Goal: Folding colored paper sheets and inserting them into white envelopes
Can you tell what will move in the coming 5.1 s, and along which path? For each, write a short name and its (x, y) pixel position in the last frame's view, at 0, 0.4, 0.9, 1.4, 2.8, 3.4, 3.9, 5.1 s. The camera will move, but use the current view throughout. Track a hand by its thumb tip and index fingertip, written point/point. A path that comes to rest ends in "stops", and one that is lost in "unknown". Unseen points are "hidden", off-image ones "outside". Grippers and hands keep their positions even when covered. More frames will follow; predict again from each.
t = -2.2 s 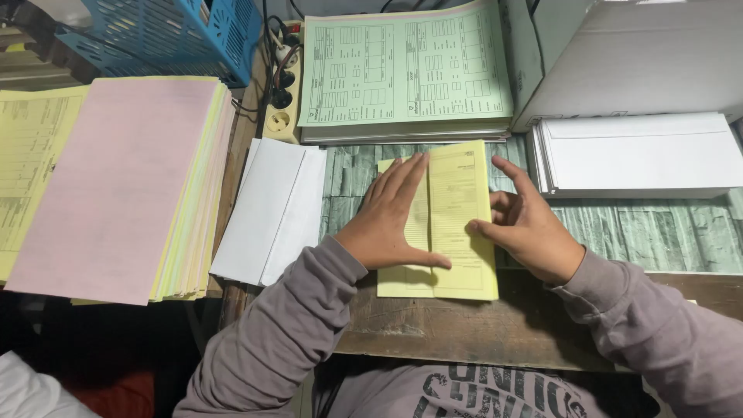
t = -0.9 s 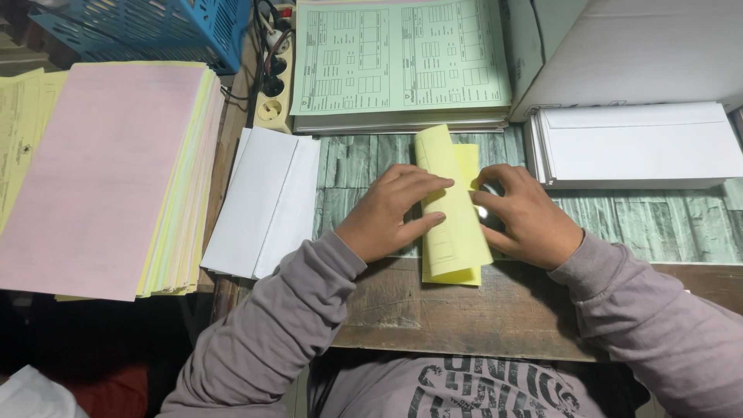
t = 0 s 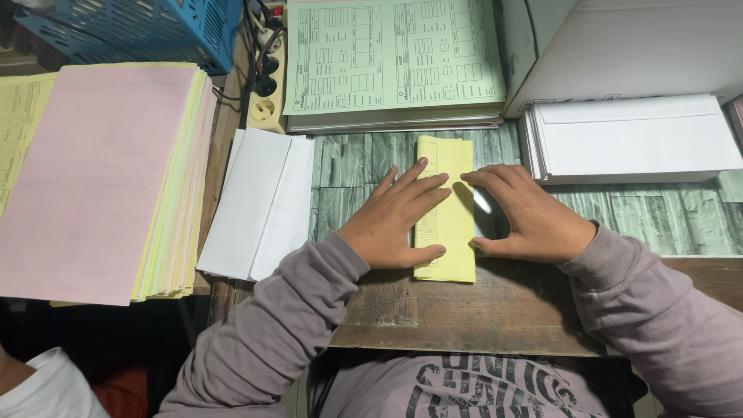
yellow printed paper sheet: (446, 209) (446, 211) (445, 213) (446, 220) (441, 213) (452, 207) (455, 205) (436, 255)
white envelope: (633, 136) (633, 136) (633, 136) (633, 136) (633, 136) (633, 136) (622, 125) (427, 183)
left hand: (444, 252)/(450, 194) (448, 259)/(451, 201) (450, 265)/(455, 196) (450, 263)/(444, 199) (433, 231)/(432, 195) (449, 243)/(444, 206) (443, 213)/(437, 198) (430, 200)/(427, 184)
right hand: (472, 242)/(465, 178) (471, 247)/(462, 178) (470, 249)/(464, 182) (443, 189)/(423, 165) (442, 180)/(421, 157) (597, 219)/(587, 163) (631, 155)/(629, 147) (462, 208)/(463, 152)

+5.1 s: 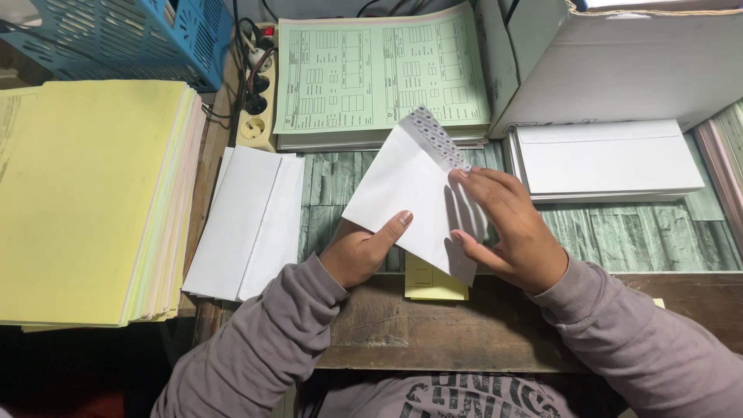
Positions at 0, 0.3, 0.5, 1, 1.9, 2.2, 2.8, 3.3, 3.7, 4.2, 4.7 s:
yellow printed paper sheet: (435, 276) (435, 276) (435, 276) (435, 276) (433, 228) (449, 247) (460, 261) (467, 266) (450, 271) (513, 196) (485, 189)
white envelope: (418, 203) (416, 205) (424, 211) (433, 257) (365, 178) (366, 177) (375, 182) (378, 183) (379, 185) (379, 186) (396, 188)
left hand: (420, 220)/(417, 204) (416, 218)/(414, 199) (411, 209)/(416, 198) (399, 198)/(374, 154) (369, 197)/(314, 124) (376, 192)/(314, 124) (385, 198)/(326, 127) (388, 200)/(329, 129) (390, 202)/(329, 131) (394, 197)/(323, 130) (409, 206)/(336, 136)
right hand: (452, 228)/(453, 174) (452, 235)/(456, 176) (459, 237)/(459, 186) (472, 265)/(434, 242) (457, 242)/(443, 247) (458, 257)/(422, 234) (461, 269)/(447, 247) (464, 278)/(441, 245) (476, 241)/(460, 228) (514, 199)/(473, 153) (480, 202)/(467, 182)

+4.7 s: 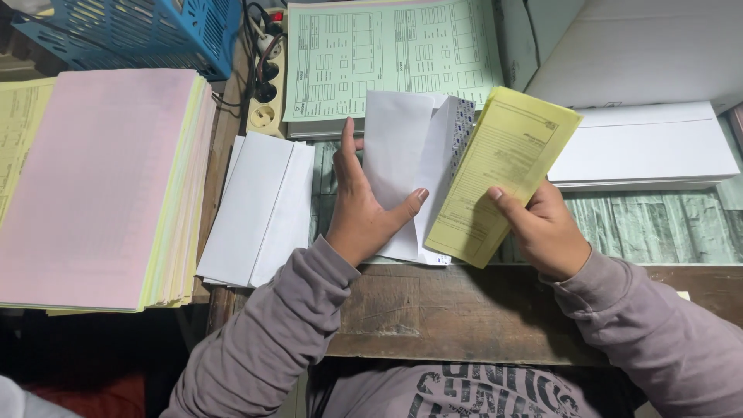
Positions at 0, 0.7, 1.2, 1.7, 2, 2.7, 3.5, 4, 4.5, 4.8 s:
yellow printed paper sheet: (503, 176) (487, 194) (492, 199) (479, 193) (477, 194) (491, 158) hidden hidden hidden hidden
white envelope: (409, 176) (417, 181) (422, 182) (417, 183) (425, 185) (448, 194) (460, 201) (438, 194) (430, 206) (429, 211)
left hand: (422, 195)/(346, 123) (442, 208)/(360, 126) (447, 214)/(365, 130) (447, 212)/(361, 128) (455, 222)/(367, 131) (420, 183)/(428, 156) (466, 213)/(441, 185) (422, 190)/(411, 164) (427, 198)/(395, 157) (427, 190)/(407, 168)
right hand: (496, 191)/(482, 170) (475, 208)/(471, 181) (492, 189)/(481, 185) (490, 204)/(486, 168) (488, 204)/(485, 179) (473, 208)/(468, 179) (486, 204)/(490, 169) (494, 193)/(476, 186) (489, 180)/(482, 198) (502, 179)/(495, 177)

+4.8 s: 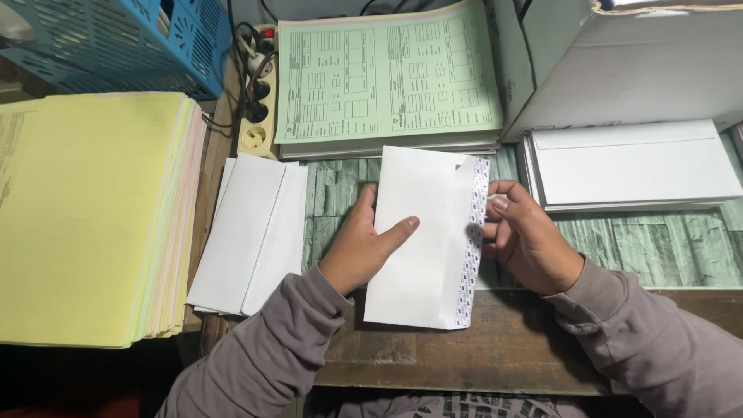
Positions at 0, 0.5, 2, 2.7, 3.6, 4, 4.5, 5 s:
white envelope: (423, 237) (419, 241) (407, 258) (400, 265) (246, 208) (221, 243) (234, 241) (247, 229)
loose pile of white envelopes: (250, 235) (250, 235) (250, 235) (250, 235) (250, 235) (250, 235) (245, 257) (245, 253)
left hand: (420, 218)/(400, 192) (417, 223)/(396, 192) (455, 334)/(421, 254) (433, 319)/(412, 269) (270, 256)/(262, 284) (286, 234)/(243, 186) (273, 218)/(221, 176) (288, 226)/(223, 162)
right hand: (497, 203)/(490, 199) (480, 225)/(464, 190) (473, 240)/(458, 192) (457, 277)/(456, 275) (535, 202)/(516, 173) (497, 229)/(480, 186) (462, 252)/(443, 212) (456, 260)/(439, 217)

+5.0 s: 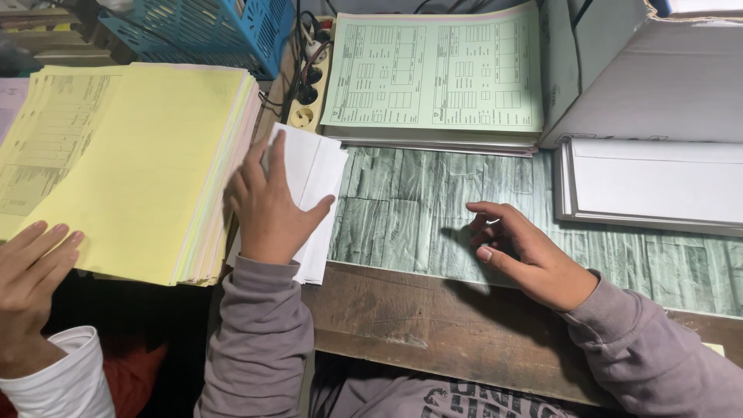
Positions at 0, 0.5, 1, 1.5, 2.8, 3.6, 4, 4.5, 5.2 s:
white envelope: (290, 195) (294, 205) (292, 208) (300, 209) (290, 206) stops
green printed paper sheet: (432, 70) (432, 70) (432, 70) (432, 70) (431, 67) (429, 74) (446, 105) (460, 138) (488, 247)
left hand: (326, 198)/(278, 132) (337, 206)/(261, 158) (335, 211)/(263, 161) (345, 222)/(260, 167) (434, 142)/(446, 119) (418, 132)/(424, 119) (437, 145)/(445, 133) (391, 216)/(395, 191) (478, 362)/(462, 351)
right hand: (481, 249)/(470, 208) (477, 253)/(468, 208) (474, 255)/(466, 210) (476, 255)/(466, 213) (472, 259)/(460, 234) (475, 260)/(464, 241) (479, 249)/(467, 224) (530, 214)/(520, 174) (562, 241)/(596, 217)

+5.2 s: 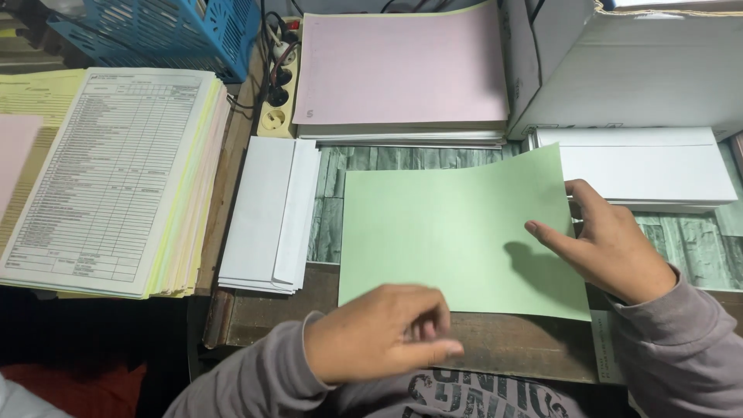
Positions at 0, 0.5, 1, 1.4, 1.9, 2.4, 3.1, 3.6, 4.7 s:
green printed paper sheet: (462, 238) (441, 223) (435, 238) (433, 248) stops
left hand: (457, 349)/(442, 340) (450, 282)/(454, 223) (434, 297)/(439, 211) (434, 300)/(440, 221) (457, 290)/(442, 203) (456, 292)/(446, 206) stops
right hand: (531, 228)/(561, 203) (528, 229)/(503, 210) (485, 270)/(472, 223) (468, 282)/(456, 216) (457, 288)/(448, 214) (454, 287)/(446, 211) (455, 289)/(446, 214) (457, 320)/(456, 242) (515, 325)/(497, 271)

